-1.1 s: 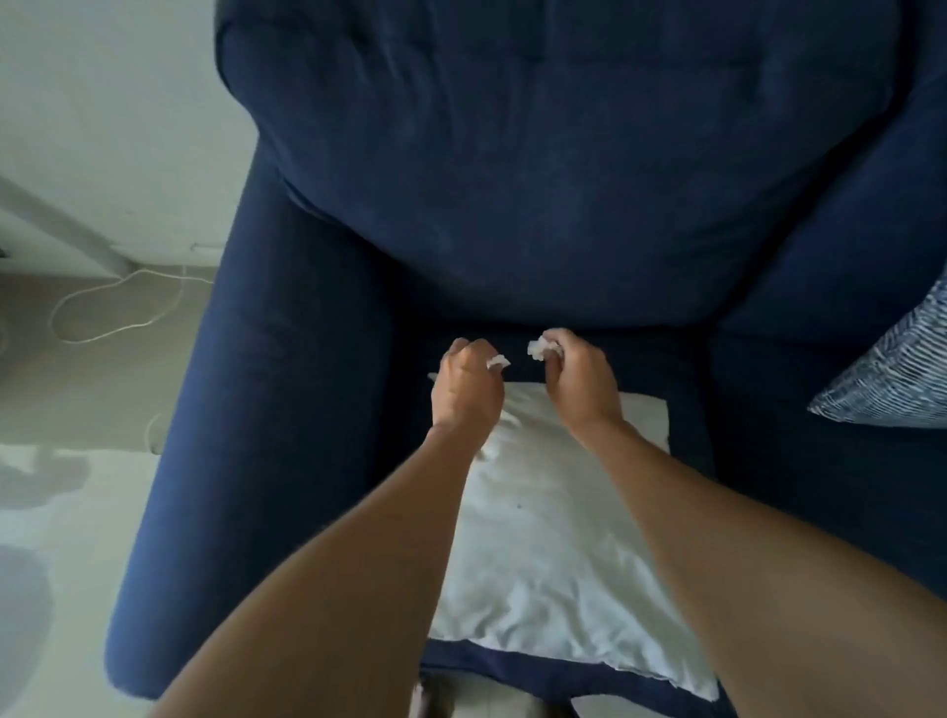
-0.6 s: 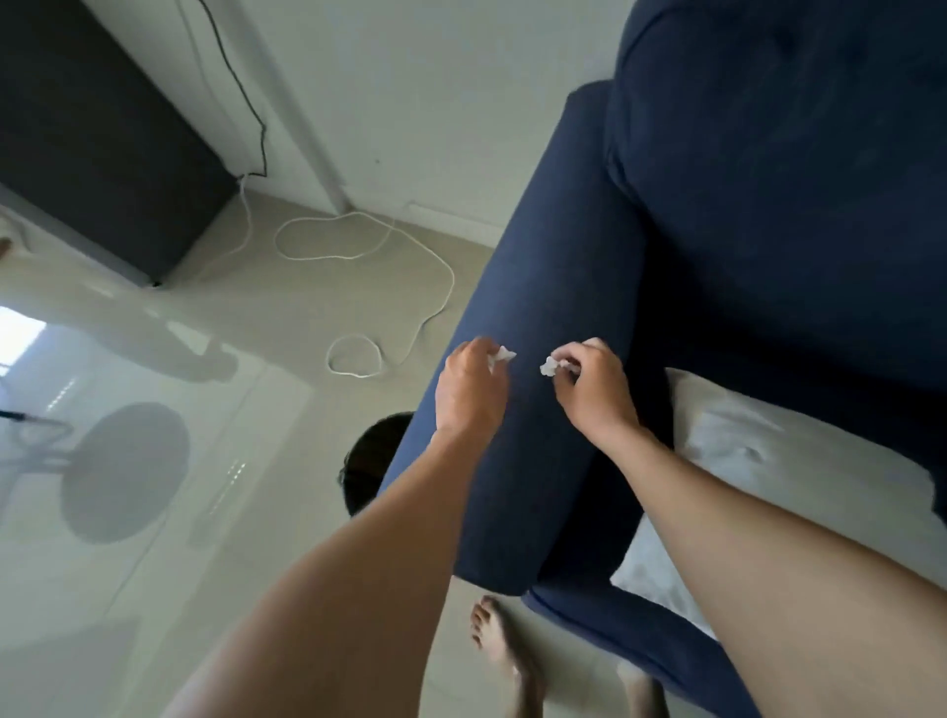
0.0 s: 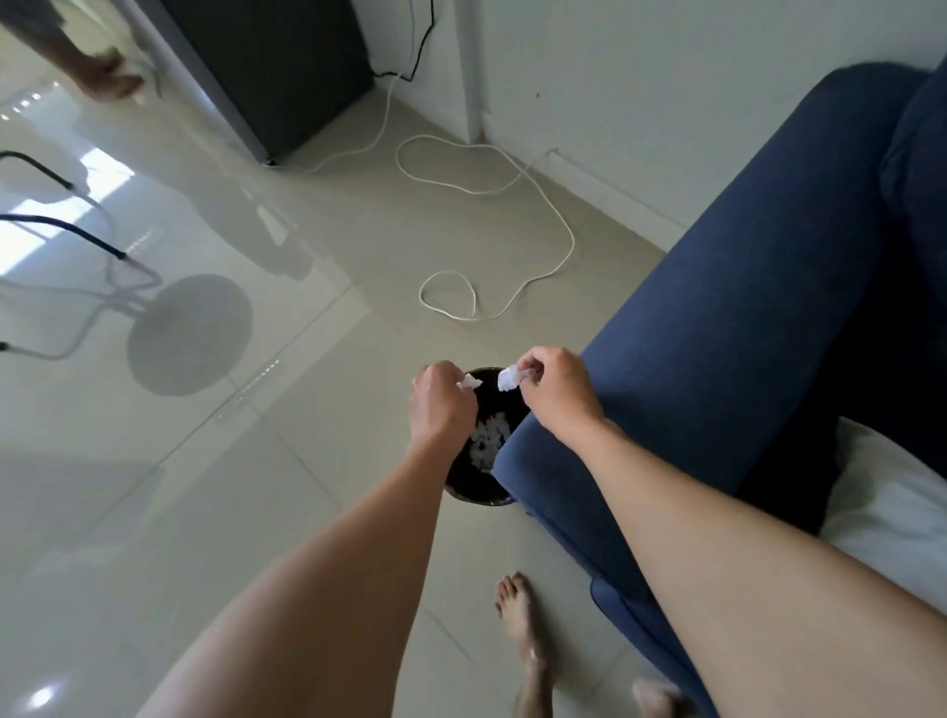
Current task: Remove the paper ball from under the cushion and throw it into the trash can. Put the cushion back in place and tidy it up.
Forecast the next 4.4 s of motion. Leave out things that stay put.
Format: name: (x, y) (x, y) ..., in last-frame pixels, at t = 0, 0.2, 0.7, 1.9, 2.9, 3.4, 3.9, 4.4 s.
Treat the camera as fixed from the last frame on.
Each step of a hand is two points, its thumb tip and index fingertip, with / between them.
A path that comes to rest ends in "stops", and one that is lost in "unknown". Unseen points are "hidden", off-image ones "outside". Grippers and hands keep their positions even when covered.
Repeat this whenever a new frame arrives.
small crumpled white paper ball: (511, 378) (490, 392) hidden hidden hidden hidden hidden hidden
white square cushion: (900, 526) (900, 526) (900, 526) (926, 652) outside outside outside outside
left hand: (460, 390)/(463, 383) (448, 393)/(450, 392) (648, 353)/(626, 337) outside/(870, 489) outside outside outside outside
right hand: (536, 373)/(522, 374) (551, 390)/(530, 376) (711, 364)/(704, 336) outside outside outside outside outside

